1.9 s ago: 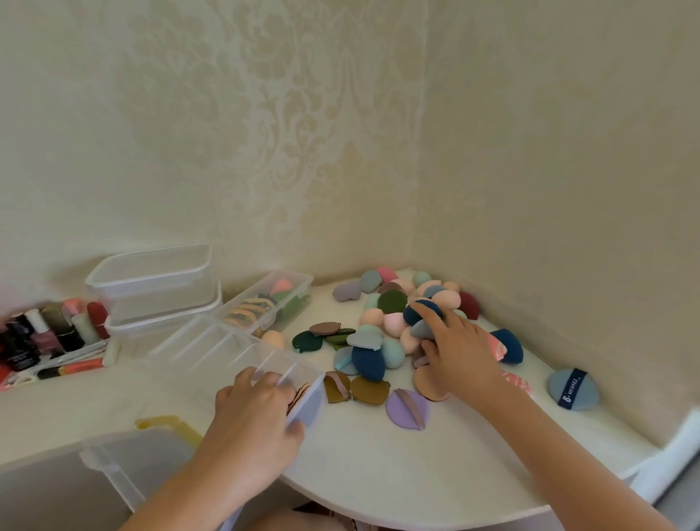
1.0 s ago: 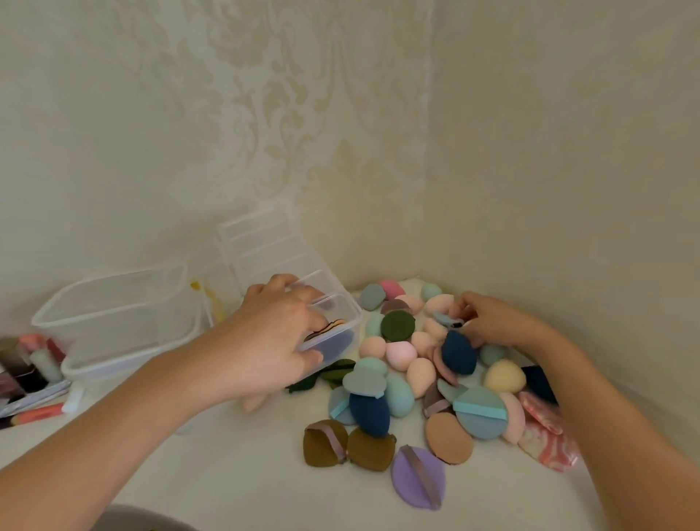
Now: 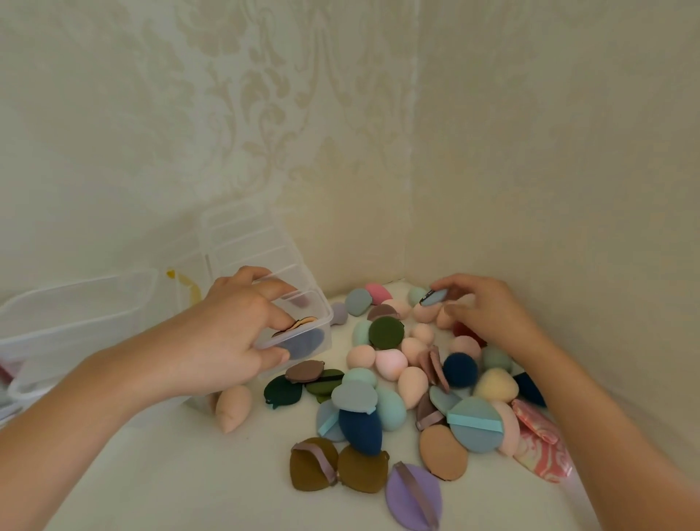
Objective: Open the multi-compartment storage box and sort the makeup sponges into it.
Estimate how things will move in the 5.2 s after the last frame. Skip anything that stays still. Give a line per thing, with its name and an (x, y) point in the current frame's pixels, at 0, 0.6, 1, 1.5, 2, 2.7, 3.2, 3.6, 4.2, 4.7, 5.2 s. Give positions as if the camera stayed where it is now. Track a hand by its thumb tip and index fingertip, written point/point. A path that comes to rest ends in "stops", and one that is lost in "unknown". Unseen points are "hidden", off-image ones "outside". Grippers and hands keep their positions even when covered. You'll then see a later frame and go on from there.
clear multi-compartment storage box: (262, 276) (278, 378) (279, 436) (298, 441) (296, 445) (296, 461) (300, 458) (297, 473) (293, 500) (290, 487) (293, 476)
round blue puff: (434, 297) (335, 371) (306, 496) outside outside outside stops
pale blue-green puff: (354, 396) (354, 396) (354, 396) (354, 396) (354, 396) (354, 396) (354, 396) (354, 396) (354, 384) outside outside
left hand: (302, 345)/(315, 337) (308, 493)/(302, 481) outside outside outside outside outside unknown
right hand: (445, 306)/(429, 287) (346, 355)/(338, 352) (321, 464)/(317, 445) outside/(316, 520) outside (370, 506)/(356, 513) (368, 509)/(357, 515) (383, 393)/(384, 391) (365, 383)/(375, 372) (317, 485)/(304, 471) (328, 478)/(305, 482)

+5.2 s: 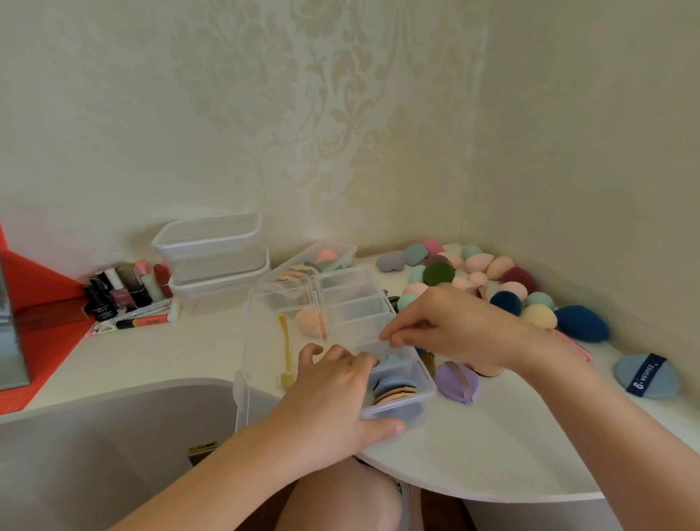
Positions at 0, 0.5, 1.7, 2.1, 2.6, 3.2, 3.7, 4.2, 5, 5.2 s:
clear multi-compartment storage box: (365, 337) (364, 338) (349, 353) (341, 347) (351, 345) (352, 345) (349, 353) (338, 342) stops
pale blue-green puff: (392, 360) (366, 392) stops
round purple puff: (457, 381) (452, 380) (358, 336) (359, 369) (370, 373) (370, 373) (370, 373) hidden hidden hidden
round beige puff: (489, 371) (489, 371) (489, 371) (489, 371) (489, 371) (476, 352) (359, 336) (343, 355) (344, 351) (344, 358)
left hand: (412, 409)/(390, 345) (411, 402)/(394, 364) (412, 425)/(361, 401) (386, 429)/(362, 374) (385, 435)/(370, 367) (385, 426)/(372, 364) (383, 427)/(370, 365) (381, 419)/(369, 359) (379, 425)/(366, 369) (380, 426)/(373, 370)
right hand: (391, 336)/(374, 339) (443, 402)/(437, 371) (358, 315)/(353, 321) (347, 351)/(341, 354) (400, 310)/(402, 324) (473, 342)/(463, 344) (368, 328)/(361, 329) (365, 373)/(366, 374) (339, 337)/(344, 336) (341, 340)/(339, 341)

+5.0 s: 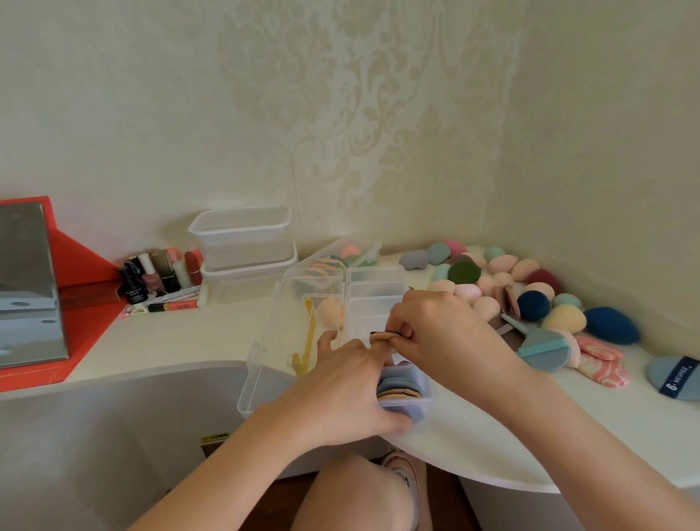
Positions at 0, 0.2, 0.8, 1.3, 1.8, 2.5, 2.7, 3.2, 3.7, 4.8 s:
clear multi-compartment storage box: (374, 326) (375, 328) (373, 329) (376, 325) (386, 329) (384, 330) (385, 331) (379, 322) (379, 329) (390, 335)
round beige puff: (383, 336) (382, 343) (381, 344) (395, 352) hidden hidden hidden hidden hidden hidden
mauve puff with ribbon: (511, 335) (511, 335) hidden hidden (505, 340) (494, 293) (442, 286) (395, 331) (398, 346) (412, 363)
left hand: (415, 409)/(399, 357) (416, 411)/(406, 358) (422, 409)/(412, 347) (427, 403)/(402, 339) (433, 401)/(423, 328) (432, 395)/(421, 326) (431, 397)/(417, 331) (429, 398)/(418, 335) (429, 398)/(417, 341) (440, 431)/(419, 390)
right hand: (378, 322)/(380, 323) (378, 326)/(375, 328) (377, 335)/(383, 334) (415, 325)/(418, 342) (493, 325)/(508, 308) (499, 280)/(514, 287) (459, 269)/(460, 275) (402, 321)/(394, 314) (391, 331)/(382, 334) (417, 339)/(440, 350)

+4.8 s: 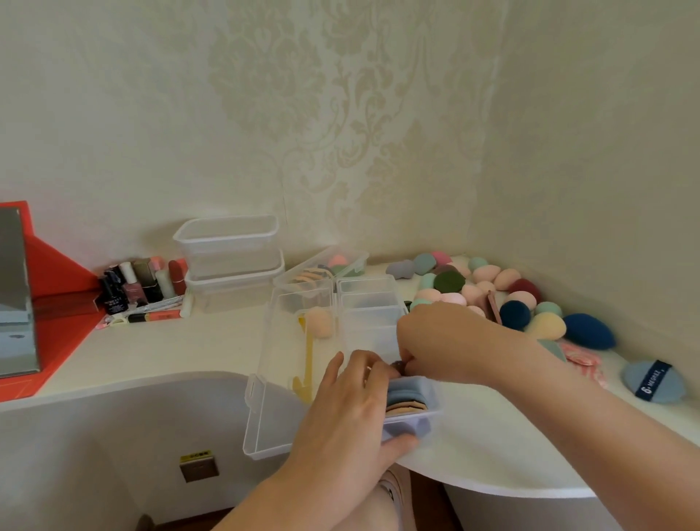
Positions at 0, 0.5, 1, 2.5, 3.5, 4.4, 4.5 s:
clear multi-compartment storage box: (377, 342) (369, 338) (387, 346) (277, 322) (286, 327) stops
mauve puff with ribbon: (399, 367) (319, 338) stops
dusty pink puff: (487, 305) (491, 305) (483, 298) (303, 317) (302, 300) (310, 336) (312, 338)
left hand: (427, 437)/(406, 397) (425, 449)/(392, 383) (448, 460)/(424, 399) (346, 366)/(327, 324) (342, 368)/(327, 341) (343, 369)/(323, 350) (341, 368)/(321, 350)
right hand: (404, 346)/(427, 356) (480, 273)/(484, 275) (505, 281)/(500, 278) (306, 307)/(299, 308) (309, 304)/(297, 305) (318, 319)/(328, 322) (316, 323)/(331, 327)

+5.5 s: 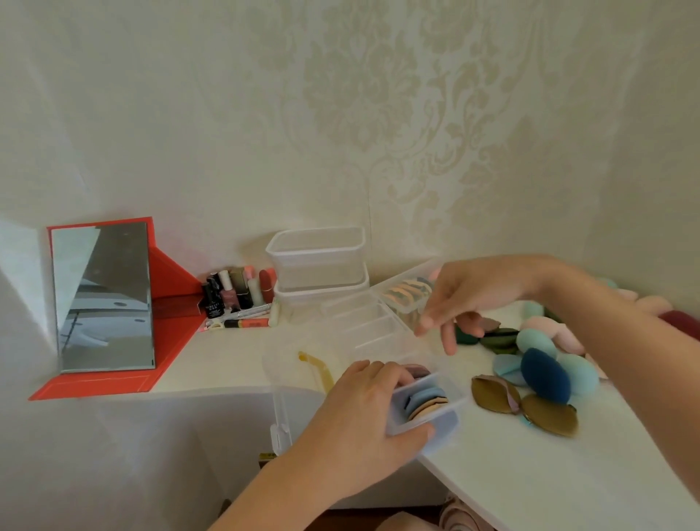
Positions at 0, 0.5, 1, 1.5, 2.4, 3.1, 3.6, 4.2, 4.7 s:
clear multi-compartment storage box: (383, 353) (387, 349) (391, 348) (395, 358) (393, 357) (400, 358) (402, 358) (404, 366) (405, 371)
taupe puff with teal strap: (489, 324) (473, 320) (438, 259) (391, 326) (394, 354) hidden hidden hidden hidden
olive puff with pink ribbon: (495, 394) (495, 394) (495, 394) (495, 394) (495, 394) (495, 394) (484, 383) (401, 334) (406, 343)
left hand: (439, 422)/(426, 381) (441, 427)/(428, 378) (444, 426)/(431, 377) (433, 394)/(427, 373) (388, 357)/(402, 350) (397, 363)/(419, 360) (394, 363)/(410, 346) (396, 366)/(412, 391) (401, 360)/(414, 349)
right hand: (419, 330)/(424, 347) (468, 329)/(483, 322) (440, 257)/(428, 256) (389, 321)/(365, 303) (437, 350)/(408, 319) (481, 355)/(469, 338) (482, 384)/(491, 381) (409, 312)/(398, 311) (412, 328)/(404, 328)

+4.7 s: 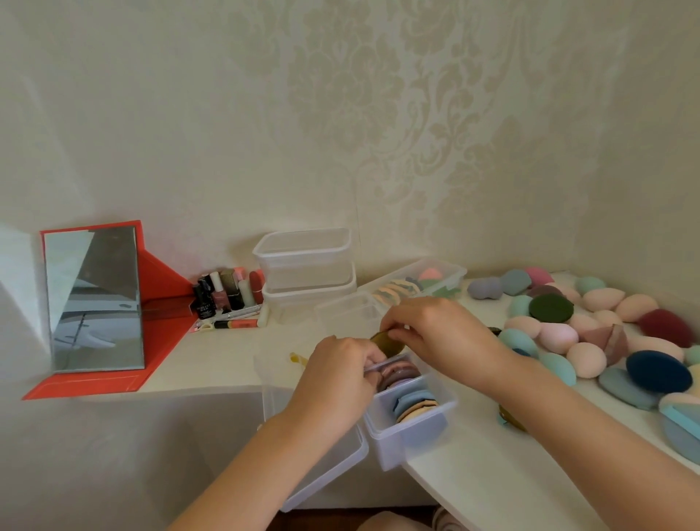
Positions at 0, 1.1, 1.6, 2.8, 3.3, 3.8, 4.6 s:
olive puff with teal strap: (511, 418) (526, 416) (441, 318) (392, 316) (395, 339) hidden hidden
left hand: (379, 359)/(393, 349) (378, 366)/(400, 355) (377, 360)/(392, 350) (386, 360)/(394, 352) (392, 368)/(400, 365) (389, 361)/(401, 350) (391, 359)/(405, 354)
right hand: (390, 327)/(383, 328) (529, 416)/(487, 398) (452, 316)/(457, 307) (395, 309)/(384, 306) (387, 340)/(375, 338) (400, 349)/(404, 368) (474, 363)/(479, 346)

